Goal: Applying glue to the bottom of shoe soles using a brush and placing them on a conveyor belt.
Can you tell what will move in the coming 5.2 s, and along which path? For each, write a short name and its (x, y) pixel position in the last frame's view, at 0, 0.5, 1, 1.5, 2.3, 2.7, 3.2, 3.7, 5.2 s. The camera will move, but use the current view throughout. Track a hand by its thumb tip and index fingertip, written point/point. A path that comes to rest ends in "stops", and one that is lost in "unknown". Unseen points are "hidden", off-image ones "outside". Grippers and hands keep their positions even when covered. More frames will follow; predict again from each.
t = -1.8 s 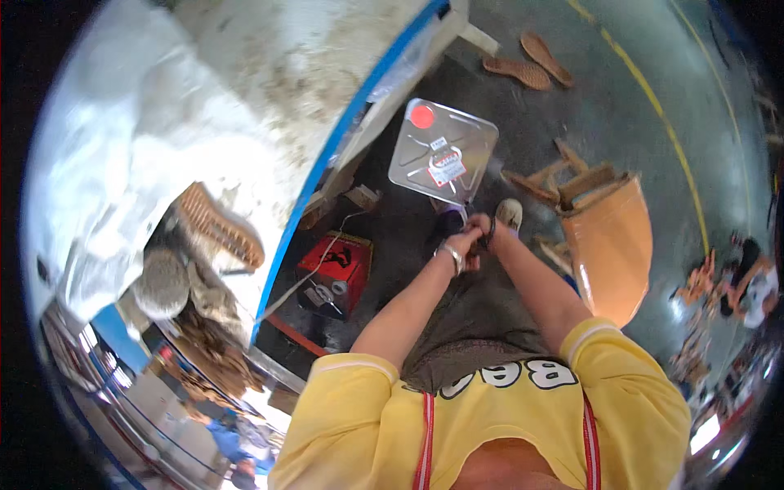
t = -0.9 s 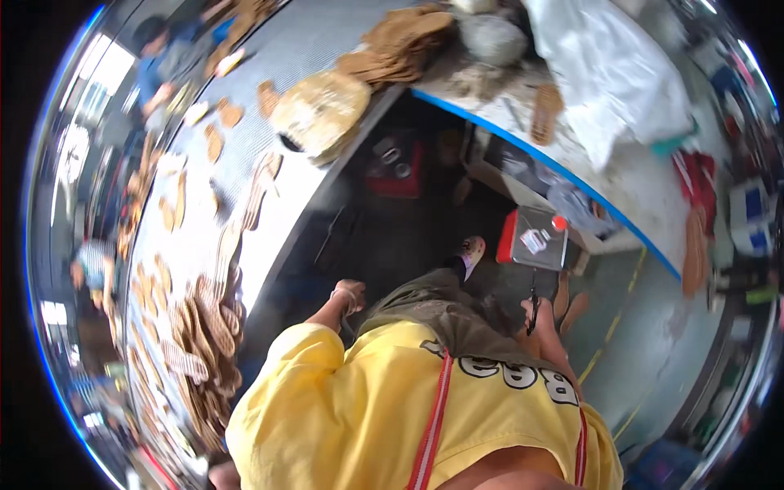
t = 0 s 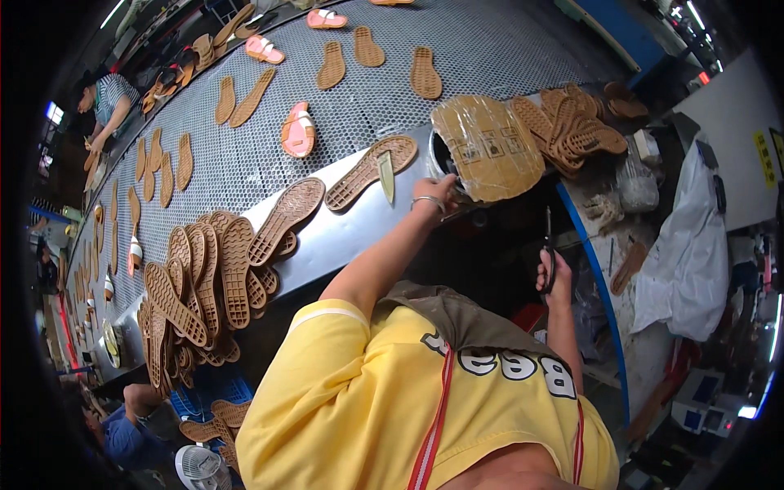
black scissors: (549, 254) (565, 233) (570, 223) (569, 214) hidden hidden hidden hidden hidden
glue bowl with taped cardboard cover: (484, 149) (486, 148) (474, 152) (477, 140) (453, 140) (461, 155) (493, 141) (494, 134) (467, 148)
brown rubber sole: (425, 73) (425, 73) (425, 73) (425, 73) (425, 73) (425, 73) (425, 73) (425, 73) (367, 54)
bunch of brown rubber soles: (349, 56) (349, 56) (349, 56) (349, 56) (349, 56) (349, 56) (349, 56) (349, 56) (272, 87)
left hand: (454, 175)/(451, 190) (459, 177)/(452, 189) (439, 189)/(431, 193) (430, 179)/(433, 184) (429, 191)/(425, 201) (430, 198)/(429, 210) (459, 176)/(458, 192) (458, 187)/(456, 203) (278, 104)/(262, 110)
right hand: (544, 252)/(542, 248) (566, 220)/(557, 221) (564, 228)/(567, 214) (571, 231)/(575, 205) (495, 159)/(483, 140) (539, 134)/(529, 133) (552, 132)/(546, 128) (555, 126)/(558, 121) (375, 81)/(374, 67)

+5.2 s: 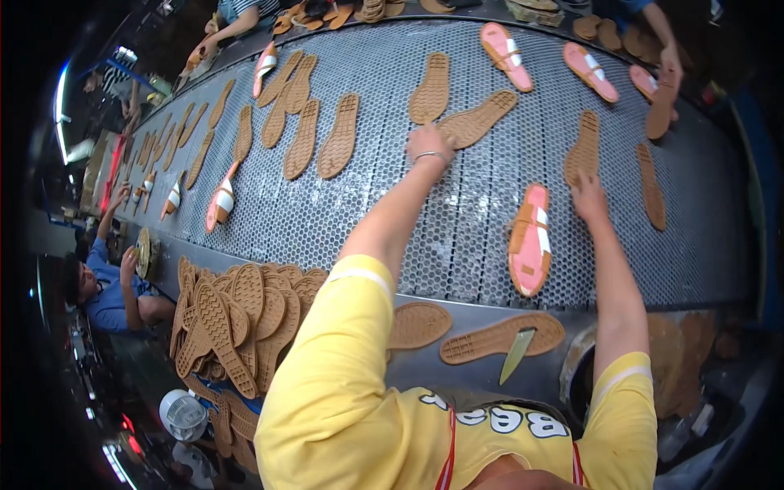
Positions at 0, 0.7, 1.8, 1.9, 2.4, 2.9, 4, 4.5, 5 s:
pale green glue brush: (517, 354) (517, 354) (517, 354) (517, 354) (517, 354) (517, 354) (531, 390) (562, 400) (556, 390)
brown rubber sole: (501, 338) (501, 338) (501, 338) (501, 338) (501, 338) hidden (468, 337) (458, 264) (437, 267)
brown rubber sole: (583, 149) (582, 151) (574, 156) (579, 165) (577, 179) (400, 360) (369, 358) stops
bunch of brown rubber soles: (456, 108) (434, 96) (328, 142) (330, 140) (316, 145) (208, 298) (277, 365) stops
left hand: (454, 140)/(430, 130) (414, 116)/(393, 111) (333, 168)/(322, 170) (327, 170)/(319, 167) (307, 167)/(291, 165) (156, 209)/(160, 171) (434, 325)/(440, 297) (462, 258)/(455, 238) (384, 314)/(380, 291)
right hand: (572, 188)/(581, 169) (569, 186)/(587, 182) (566, 196)/(586, 177) (567, 206)/(609, 186) (591, 217)/(590, 211) (468, 330)/(460, 318) (541, 405)/(541, 403) (569, 416)/(573, 405) (560, 403)/(564, 392)

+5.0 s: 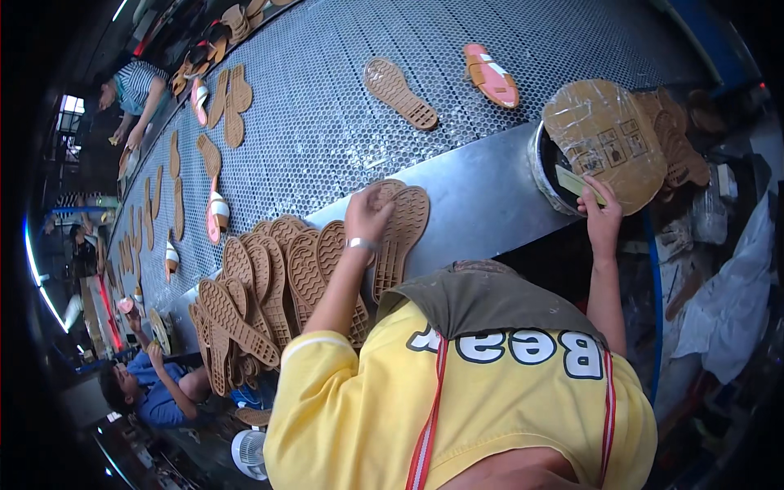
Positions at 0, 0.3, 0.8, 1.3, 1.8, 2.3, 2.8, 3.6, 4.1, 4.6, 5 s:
pale green glue brush: (577, 185) (566, 168) (562, 172) (563, 173) (527, 148) (489, 137) (432, 202) (426, 255) (546, 169) (549, 178) (509, 165)
brown rubber sole: (399, 239) (396, 234) (405, 217) (413, 180) (448, 192) (438, 193) (424, 158) (444, 177) (392, 197) (399, 203) (399, 221)
left hand: (392, 205)/(379, 189) (401, 261)/(380, 237) (402, 243)/(396, 240) (380, 156)/(420, 154) (421, 177)/(460, 175) (428, 183)/(452, 163) (395, 131)/(436, 130) (431, 137)/(467, 144) (365, 162)/(411, 158) (371, 172)/(415, 166) (370, 189)/(420, 184)
right hand: (587, 188)/(584, 179) (575, 173)/(575, 162) (572, 176)/(572, 167) (573, 174)/(569, 166) (552, 149)/(543, 138) (513, 136)/(502, 125) (452, 201)/(442, 192) (454, 262)/(442, 262) (570, 175)/(568, 164) (563, 178)/(560, 169) (522, 170)/(520, 155)

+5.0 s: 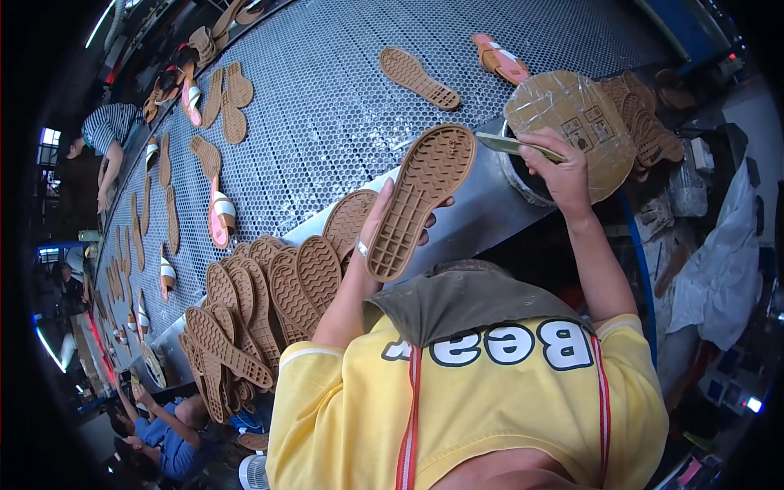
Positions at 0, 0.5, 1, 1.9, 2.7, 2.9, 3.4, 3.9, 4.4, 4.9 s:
pale green glue brush: (514, 146) (483, 137) (455, 135) (427, 154) (404, 186) (404, 238) (381, 154) (372, 227) (375, 198) (402, 139)
brown rubber sole: (420, 201) (412, 202) (415, 171) (406, 166) (385, 152) (379, 153) (389, 168) (372, 178) (372, 190) (368, 207)
left hand: (387, 176)/(432, 174) (375, 182)/(425, 177) (381, 154)/(424, 153) (364, 149)/(411, 142) (344, 136)/(382, 128) (344, 136)/(381, 130) (347, 154)/(391, 144) (334, 161)/(378, 143) (328, 179)/(376, 174) (324, 195)/(377, 186)
right hand: (525, 150)/(522, 137) (494, 141)/(492, 129) (464, 129)/(462, 129) (446, 162)/(442, 154) (422, 188)/(415, 183) (415, 232)/(414, 229) (408, 165)/(397, 150) (386, 214)/(381, 210) (386, 187)/(385, 183) (425, 141)/(415, 130)

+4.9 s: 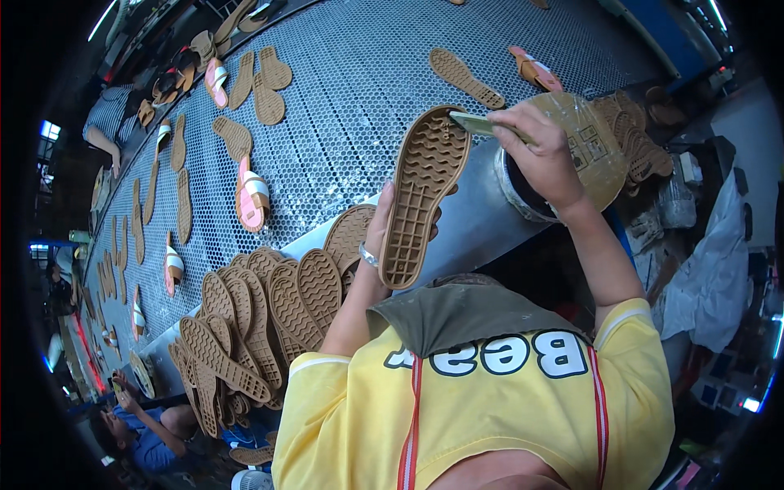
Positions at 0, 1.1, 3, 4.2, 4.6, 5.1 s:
pale green glue brush: (484, 126) (467, 151) (466, 46) (453, 46) (445, 43) (460, 49)
brown rubber sole: (423, 195) (409, 212) (211, 247) (227, 225) stops
left hand: (384, 178)/(429, 177) (368, 188)/(424, 185) (196, 260)/(210, 247) (448, 76)/(444, 63) (451, 80)/(446, 65) (453, 83)/(447, 64)
right hand: (503, 130)/(497, 120) (486, 166)/(482, 151) (470, 40)/(468, 39) (454, 39)/(451, 38) (447, 38)/(442, 37) (462, 37)/(461, 38)

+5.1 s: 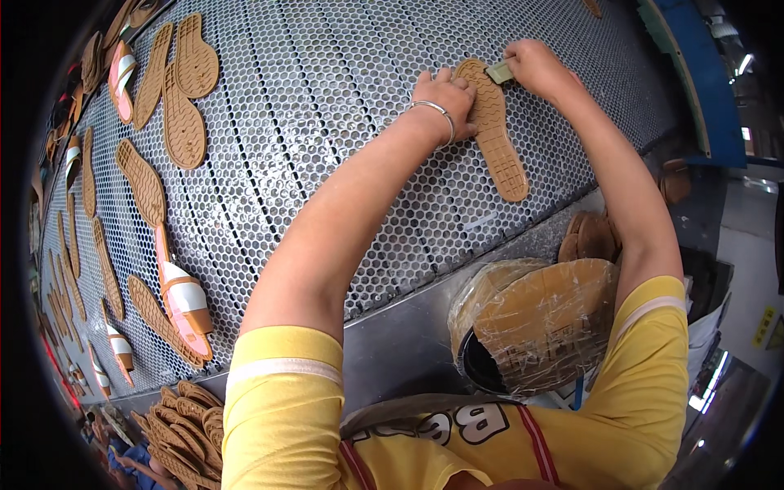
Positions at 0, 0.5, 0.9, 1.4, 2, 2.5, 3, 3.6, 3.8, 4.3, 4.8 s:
pale green glue brush: (500, 72) (515, 133) (530, 132) (499, 70) (519, 116) (526, 372) (450, 410) (461, 407) (474, 393) (323, 96) (280, 75)
brown rubber sole: (492, 129) (493, 128) (493, 125) (495, 122) (488, 123) (344, 109) (313, 141) (321, 134) (314, 131) (319, 130) (320, 131)
left hand: (474, 127)/(471, 88) (470, 129)/(472, 88) (469, 127)/(470, 86) (474, 127)/(470, 87) (468, 131)/(463, 86) (301, 149)/(292, 88) (328, 203)/(309, 150) (313, 179)/(297, 136) (292, 172)/(283, 138) (299, 167)/(289, 133) (305, 171)/(292, 139)
right hand: (511, 57)/(507, 54) (525, 118)/(528, 116) (543, 120)/(539, 121) (514, 84)/(508, 66) (534, 116)/(526, 102) (570, 380)/(574, 356) (467, 419)/(465, 415) (479, 414)/(475, 402) (512, 403)/(504, 380) (328, 85)/(329, 79) (282, 68)/(280, 61)

